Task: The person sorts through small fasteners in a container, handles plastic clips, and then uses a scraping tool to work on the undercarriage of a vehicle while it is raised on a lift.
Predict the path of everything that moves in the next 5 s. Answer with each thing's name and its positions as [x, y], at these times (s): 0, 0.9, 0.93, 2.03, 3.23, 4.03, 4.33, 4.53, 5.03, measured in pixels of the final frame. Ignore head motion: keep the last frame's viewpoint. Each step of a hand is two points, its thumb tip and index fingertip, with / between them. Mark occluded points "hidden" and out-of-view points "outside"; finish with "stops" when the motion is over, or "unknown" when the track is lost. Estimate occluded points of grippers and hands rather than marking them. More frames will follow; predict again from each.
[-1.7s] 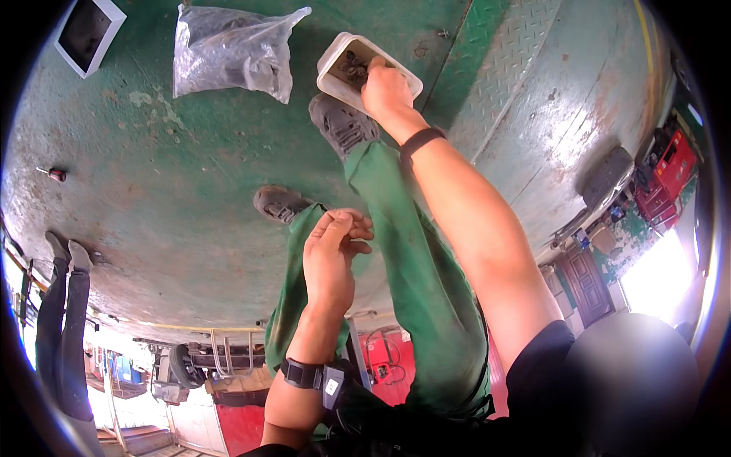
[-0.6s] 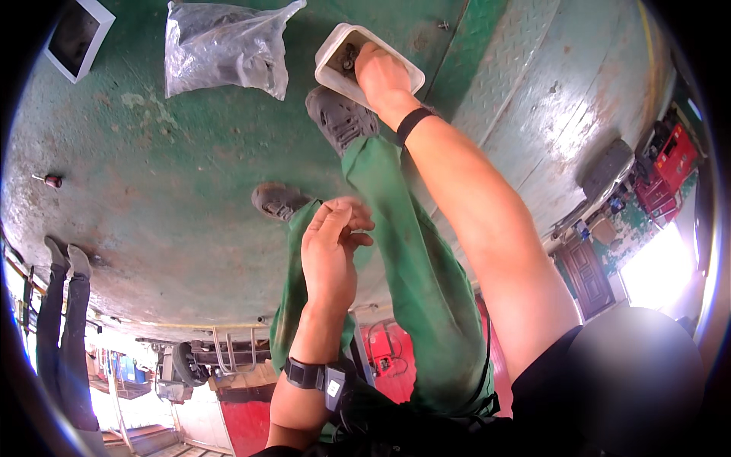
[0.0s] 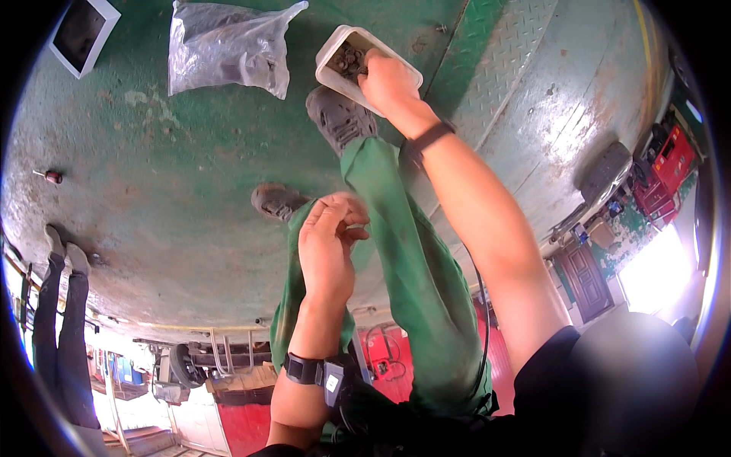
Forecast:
white plastic fastener tub: [367, 71] [368, 70] [368, 70] [375, 65] [378, 70] [381, 65] stops
left hand: [334, 199]/[350, 196] [341, 185]/[356, 180] [340, 183]/[356, 180] [322, 182]/[341, 179] [338, 186]/[349, 172] [328, 187]/[345, 178] [326, 187]/[344, 178] stops
right hand: [366, 75]/[373, 67] [372, 73]/[373, 69] [373, 73]/[374, 69] [383, 155]/[384, 144] [396, 92]/[393, 85] [371, 61]/[368, 48] [374, 64]/[367, 51] [373, 62]/[370, 51] [371, 49]/[380, 49]

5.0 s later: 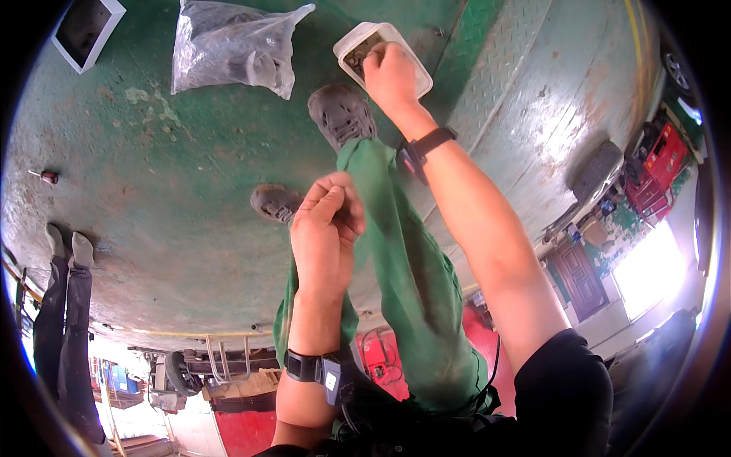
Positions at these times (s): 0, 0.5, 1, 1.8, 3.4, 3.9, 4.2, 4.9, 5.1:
left hand: [333, 186]/[348, 179] [322, 193]/[335, 186] [239, 387]/[297, 380] unknown
right hand: [371, 52]/[379, 52] [368, 43]/[372, 46] [357, 432]/[355, 444] unknown

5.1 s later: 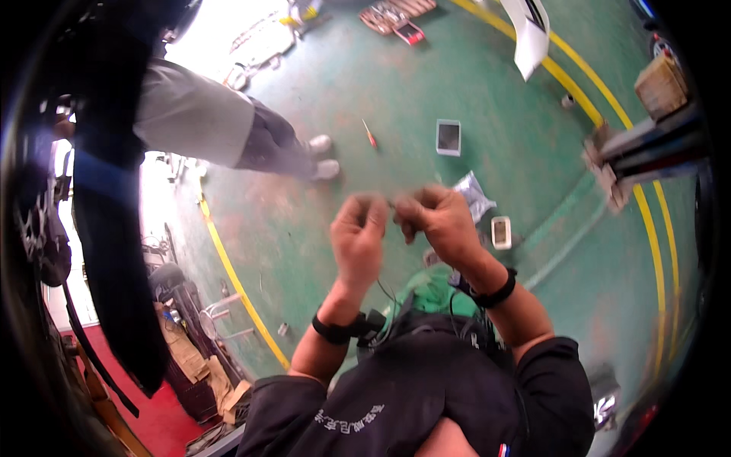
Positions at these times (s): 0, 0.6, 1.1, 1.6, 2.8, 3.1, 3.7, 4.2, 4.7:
small dark fasteners: [391, 206] [406, 216] [406, 212] [408, 192] [427, 133] [427, 129] [402, 108] hidden hidden
black underbody shield plate: [112, 183] [112, 183] [112, 183] [112, 183] [112, 183] [112, 183] [112, 183] [160, 92] hidden
left hand: [380, 203]/[385, 207] [375, 198]/[390, 199] [383, 191]/[399, 194] [388, 174]/[406, 174] [413, 135]/[415, 132] [412, 133]/[416, 132] [396, 118]/[397, 107] [142, 128]/[104, 119] unknown
right hand: [405, 201]/[403, 211] [417, 216]/[420, 210] [421, 231]/[424, 211] [420, 213]/[416, 187] [434, 142]/[437, 118] [432, 124]/[438, 117] [405, 110]/[396, 101] outside unknown

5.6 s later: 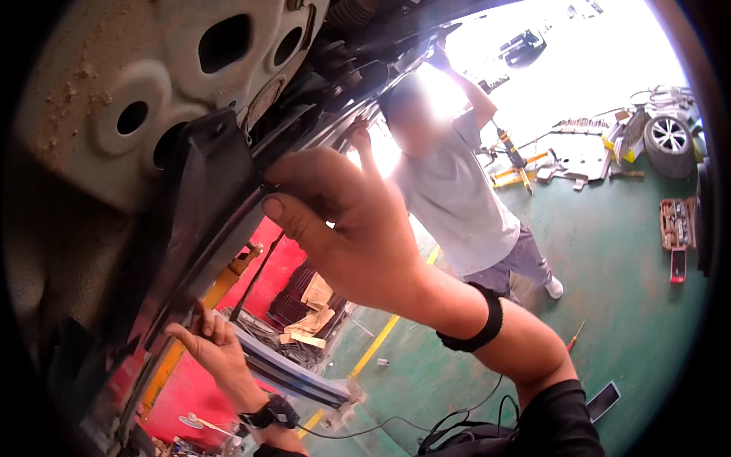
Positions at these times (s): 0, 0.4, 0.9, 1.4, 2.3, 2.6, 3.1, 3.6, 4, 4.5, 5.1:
small dark fasteners: [267, 187] [262, 137] hidden hidden hidden [398, 104] hidden hidden hidden hidden hidden
black underbody shield plate: [223, 200] [237, 194] [243, 186] [236, 189] [266, 178] [319, 153] [319, 142] [339, 135] [357, 141] [341, 167] [334, 181]
left hand: [164, 328]/[197, 297] [184, 303]/[197, 307] [181, 299]/[199, 318] [170, 302]/[186, 331] [155, 319]/[181, 338] [146, 322]/[174, 336] [154, 338]/[176, 345] [147, 357]/[175, 343] [161, 362]/[176, 344] [170, 378]/[180, 379] [156, 385]/[162, 384]
right hand: [273, 201]/[280, 176] [275, 159]/[285, 145] [289, 130]/[297, 116] [396, 208]/[390, 206] [415, 155]/[412, 157] [401, 111]/[398, 109] [389, 80]/[389, 77] [388, 91]/[397, 82] [391, 95]/[399, 85] [387, 111]/[395, 94] [379, 109]/[387, 95]

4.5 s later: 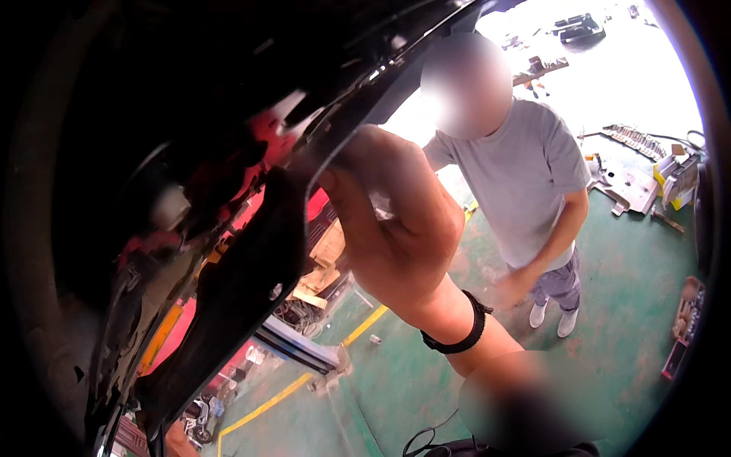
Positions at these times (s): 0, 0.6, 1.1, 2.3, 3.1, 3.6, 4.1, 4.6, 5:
black underbody shield plate: [274, 234] [274, 243] [287, 224] [270, 188] [267, 199] [279, 196] [280, 203] [268, 200] [263, 204]
left hand: [137, 406]/[145, 406] [131, 399]/[135, 399] [152, 391]/[145, 387] [126, 360]/[134, 370] [124, 369]/[132, 371] [128, 371]/[135, 372] [126, 364]/[130, 363] [116, 356]/[110, 344] [123, 360]/[128, 354]
right hand: [332, 174]/[348, 141] [317, 166]/[331, 138] [325, 143]/[339, 118] [326, 116]/[333, 96] [310, 120]/[324, 98] [319, 107]/[336, 88] [311, 113]/[320, 97] [304, 109]/[307, 96] [299, 108]/[302, 101]

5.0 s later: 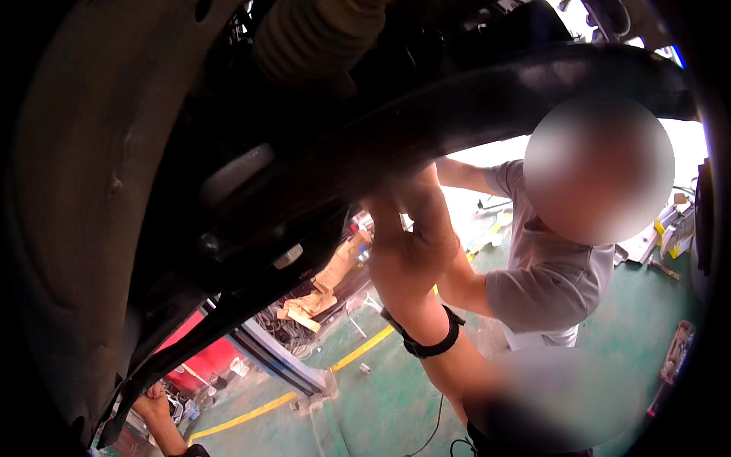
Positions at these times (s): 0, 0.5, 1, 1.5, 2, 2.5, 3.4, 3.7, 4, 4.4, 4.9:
black underbody shield plate: [303, 257] [308, 253] [310, 257] [321, 276] [313, 293] [329, 298] [332, 287] [330, 285] [318, 280] [316, 286] [309, 281]
left hand: [125, 373]/[131, 368] [124, 372]/[134, 376] [129, 395]/[144, 395] [281, 389]/[282, 382] [373, 261]/[389, 259] [386, 249]/[391, 243] [395, 225]/[415, 236] [374, 246]/[411, 239] [361, 230]/[406, 228] [379, 234]/[432, 250] [374, 200]/[407, 198]
right hand: [373, 191]/[382, 189] [374, 210]/[383, 198] [382, 215]/[396, 209] [389, 218]/[406, 218] [388, 249]/[402, 245] [401, 257]/[439, 240] [409, 226]/[458, 220] [401, 217]/[433, 218] [394, 209]/[430, 212] [407, 203]/[441, 207] [412, 199]/[434, 216]

